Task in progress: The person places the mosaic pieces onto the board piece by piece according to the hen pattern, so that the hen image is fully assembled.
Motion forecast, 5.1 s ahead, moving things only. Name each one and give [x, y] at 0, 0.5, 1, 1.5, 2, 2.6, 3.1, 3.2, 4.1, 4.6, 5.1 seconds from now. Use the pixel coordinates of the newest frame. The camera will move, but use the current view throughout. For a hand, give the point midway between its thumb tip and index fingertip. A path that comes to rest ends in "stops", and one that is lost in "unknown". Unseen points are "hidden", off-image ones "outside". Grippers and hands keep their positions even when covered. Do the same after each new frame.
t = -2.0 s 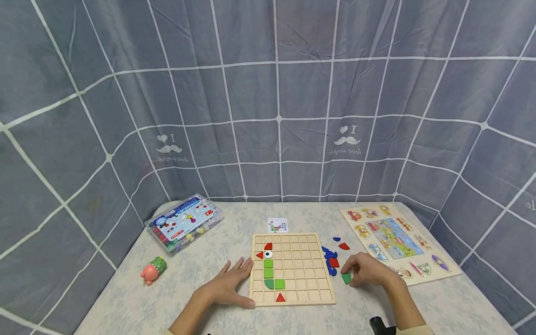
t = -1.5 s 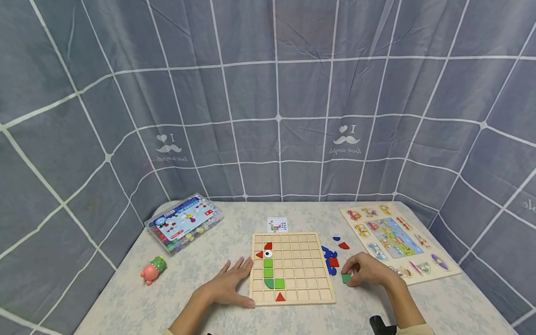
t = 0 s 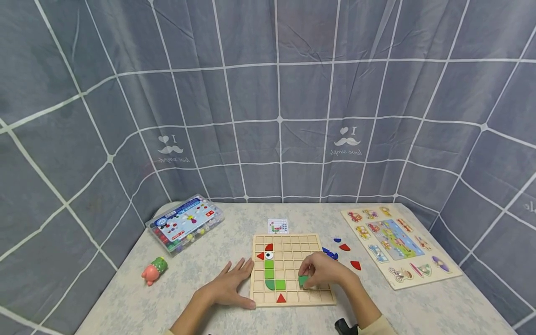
green quarter-circle mosaic piece: [303, 280] [291, 283] stops
right hand: [300, 284] [288, 287] [287, 288] [286, 288] [297, 280] [330, 267] [339, 264] [343, 264] [351, 266] [352, 267] [346, 266]

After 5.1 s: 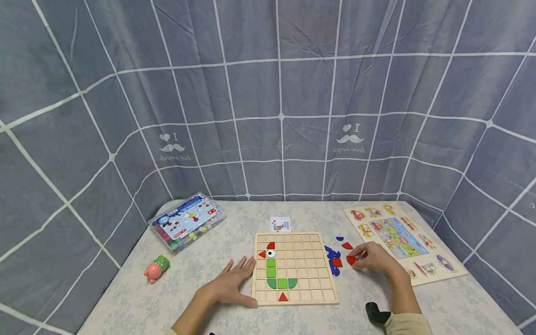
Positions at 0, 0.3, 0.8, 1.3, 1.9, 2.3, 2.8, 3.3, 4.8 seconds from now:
red quarter-circle mosaic piece: [351, 260] [343, 259] [327, 261] [306, 265] [282, 271] stops
right hand: [349, 265] [342, 264] [325, 266] [305, 271] [281, 276] [281, 277] [283, 275] [286, 275] [338, 267]

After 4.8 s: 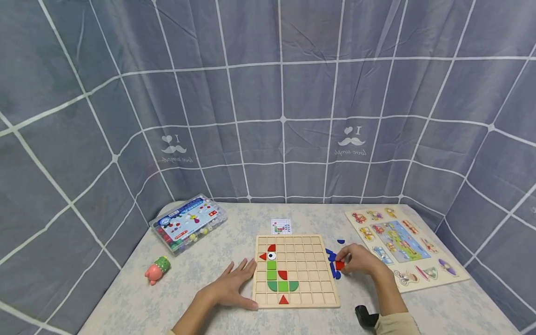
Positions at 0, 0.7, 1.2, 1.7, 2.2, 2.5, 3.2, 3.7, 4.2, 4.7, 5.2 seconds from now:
red square mosaic piece: [339, 265] [342, 264] [342, 265] [337, 262] [321, 265] [311, 266] [293, 273] stops
right hand: [339, 270] [342, 269] [342, 269] [335, 268] [319, 270] [308, 271] [290, 277] [290, 279] [290, 278] [295, 268] [321, 251]

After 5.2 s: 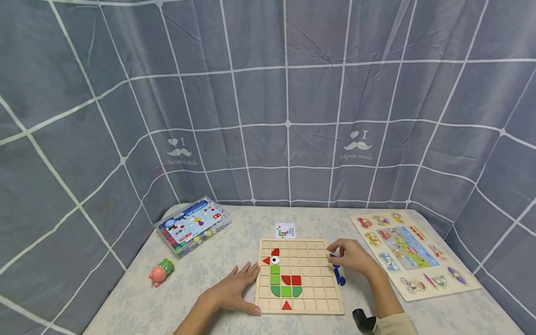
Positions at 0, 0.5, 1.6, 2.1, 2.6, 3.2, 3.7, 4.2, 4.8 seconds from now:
red quarter-circle mosaic piece: [353, 254] [354, 254] hidden [354, 256] [352, 264] [354, 265] [353, 265] [343, 263] [323, 271]
right hand: [325, 256] [348, 257] [352, 261] [349, 263] [350, 267] [350, 269] [349, 269] [340, 267] [319, 275]

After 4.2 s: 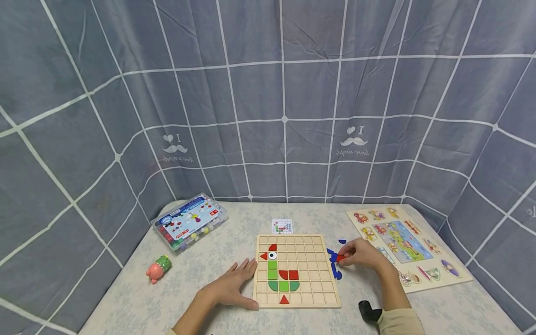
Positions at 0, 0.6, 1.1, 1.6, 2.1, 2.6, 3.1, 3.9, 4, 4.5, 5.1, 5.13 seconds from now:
red quarter-circle mosaic piece: [340, 258] [320, 266] [307, 272] stops
blue semicircle mosaic piece: [341, 255] [341, 255] [341, 255] [341, 255] [341, 255] [342, 255] [342, 255] [342, 256] [342, 256] [342, 256] [320, 254] [317, 255]
right hand: [337, 262] [317, 270] [304, 277] [300, 278] [301, 275] [322, 258] [338, 258] [340, 260] [340, 260] [340, 260] [317, 258] [315, 259]

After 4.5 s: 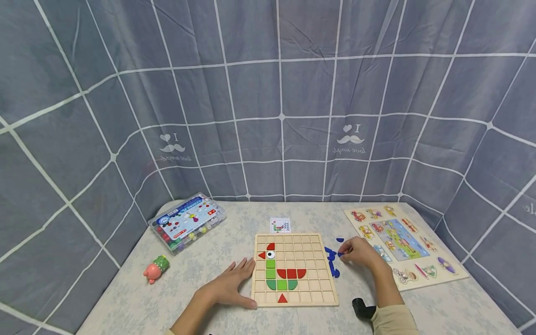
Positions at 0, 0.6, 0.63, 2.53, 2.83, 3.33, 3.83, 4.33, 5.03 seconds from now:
blue semicircle mosaic piece: [340, 254] [318, 253] [315, 253] [302, 265] stops
right hand: [338, 259] [315, 257] [313, 257] [302, 264] [309, 260] [331, 245] [336, 242] stops

